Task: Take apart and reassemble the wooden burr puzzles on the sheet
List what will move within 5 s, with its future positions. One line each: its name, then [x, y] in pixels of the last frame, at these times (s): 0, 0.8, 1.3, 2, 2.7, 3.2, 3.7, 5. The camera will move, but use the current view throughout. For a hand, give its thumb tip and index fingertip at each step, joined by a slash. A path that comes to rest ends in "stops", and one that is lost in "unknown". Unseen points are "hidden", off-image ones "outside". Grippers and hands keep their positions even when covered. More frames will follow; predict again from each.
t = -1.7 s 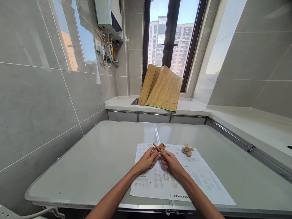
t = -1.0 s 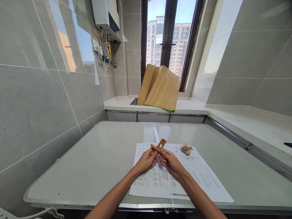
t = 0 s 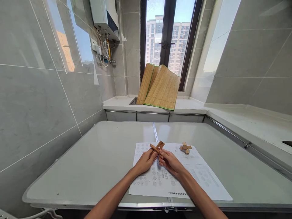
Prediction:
dark brown wooden burr puzzle: [157, 148] [153, 145] [147, 140] [150, 142] [151, 145] [150, 148] [150, 151] [152, 153]
dark brown slotted wooden puzzle piece: [154, 156] [154, 156] [149, 160] [159, 149] [159, 146] [159, 147] [157, 149] hidden
left hand: [157, 152]/[158, 157] [154, 147]/[155, 151] [149, 143]/[150, 146] [151, 146]/[152, 146] [154, 150]/[154, 149] [155, 152]/[152, 150] [156, 153]/[152, 154] [155, 157]/[154, 150]
right hand: [161, 150]/[158, 154] [166, 144]/[160, 147] [154, 160]/[151, 155] [161, 148]/[160, 147] [162, 150]/[160, 140] [162, 150]/[160, 141] [160, 153]/[156, 144] [154, 159]/[149, 151]

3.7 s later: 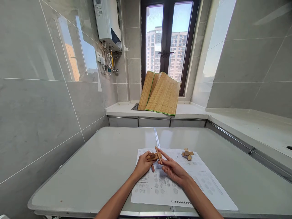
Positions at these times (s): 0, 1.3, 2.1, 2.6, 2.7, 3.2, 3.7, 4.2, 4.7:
dark brown wooden burr puzzle: [152, 157] [154, 159] [156, 159] [158, 160] [158, 160] [156, 162] [156, 164] [157, 164] [163, 152]
left hand: [158, 159]/[154, 159] [157, 163]/[157, 156] [151, 162]/[152, 164] [151, 162]/[156, 159] [151, 162]/[156, 159] [149, 161]/[154, 160] [150, 162]/[154, 160] [151, 160]/[155, 160] [151, 158]/[153, 156]
right hand: [162, 159]/[158, 150] [157, 165]/[152, 157] [156, 166]/[153, 156] [164, 164]/[156, 157] [164, 167]/[156, 157] [161, 173]/[154, 157] [159, 178]/[153, 159] [159, 179]/[154, 161] [167, 153]/[162, 151]

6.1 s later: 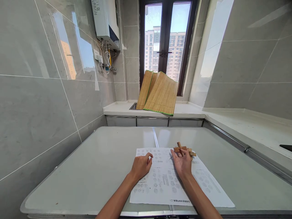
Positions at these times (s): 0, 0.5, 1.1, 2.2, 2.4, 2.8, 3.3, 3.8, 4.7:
light wooden burr puzzle: [191, 154] [191, 154] [191, 154] [191, 154] [191, 154] [191, 154] [189, 153] [188, 152] [185, 145]
left hand: [150, 160]/[152, 159] [150, 160]/[152, 160] [152, 163]/[154, 162] [152, 163]/[155, 163] [151, 163]/[154, 163] [151, 163]/[154, 163] stops
right hand: [181, 150]/[184, 147] [170, 152]/[175, 146] [162, 161]/[159, 162] [162, 161]/[159, 162] [162, 161]/[159, 162] [165, 153]/[166, 151] [179, 146]/[181, 143] [187, 152]/[187, 151] [187, 147]/[189, 148]

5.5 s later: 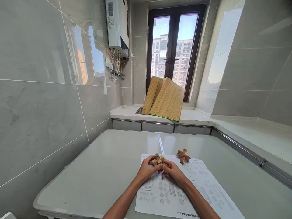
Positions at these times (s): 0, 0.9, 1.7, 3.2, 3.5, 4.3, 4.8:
left hand: [162, 165]/[160, 160] [163, 166]/[162, 161] [164, 168]/[163, 159] [160, 158]/[162, 158] [157, 156]/[158, 157] stops
right hand: [160, 165]/[157, 165] [161, 167]/[158, 168] [161, 166]/[158, 164] [163, 164]/[161, 157] [160, 167]/[160, 159] [163, 161]/[161, 163] [166, 159]/[163, 163]

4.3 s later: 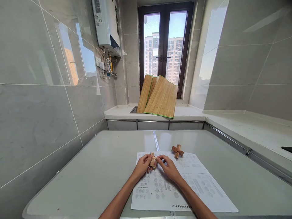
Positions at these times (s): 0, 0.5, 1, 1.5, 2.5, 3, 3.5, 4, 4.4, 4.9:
left hand: [153, 155]/[154, 160] [151, 154]/[157, 159] [153, 157]/[158, 161] [151, 154]/[157, 161] [151, 157]/[151, 164] [151, 155]/[150, 156] [140, 148]/[140, 151] [149, 155]/[147, 155] [149, 155]/[148, 154] [150, 159]/[149, 161]
right hand: [157, 159]/[156, 161] [160, 157]/[157, 161] [160, 157]/[157, 162] [159, 159]/[157, 163] [158, 164]/[158, 165] [155, 163]/[159, 164] [160, 158]/[160, 158] [164, 157]/[164, 157] [160, 166]/[159, 165] [160, 170]/[156, 166]

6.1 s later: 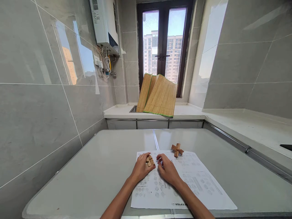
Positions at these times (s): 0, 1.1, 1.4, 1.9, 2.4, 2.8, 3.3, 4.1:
dark brown wooden burr puzzle: [177, 150] [177, 150] [177, 150] [177, 150] [177, 149] [175, 149] [159, 157] [156, 161]
light wooden burr puzzle: [150, 161] [141, 155] stops
left hand: [154, 167]/[152, 154] [145, 157]/[142, 149] [145, 156]/[142, 150] [145, 155]/[143, 148] [146, 156]/[145, 151] [147, 157]/[148, 153] [158, 164]/[152, 150] [161, 170]/[156, 155]
right hand: [161, 165]/[157, 160] [160, 165]/[157, 164] [160, 166]/[157, 164] [166, 159]/[165, 153] [176, 154]/[179, 149] [176, 151]/[176, 154] [163, 156]/[167, 158] [160, 156]/[160, 161]

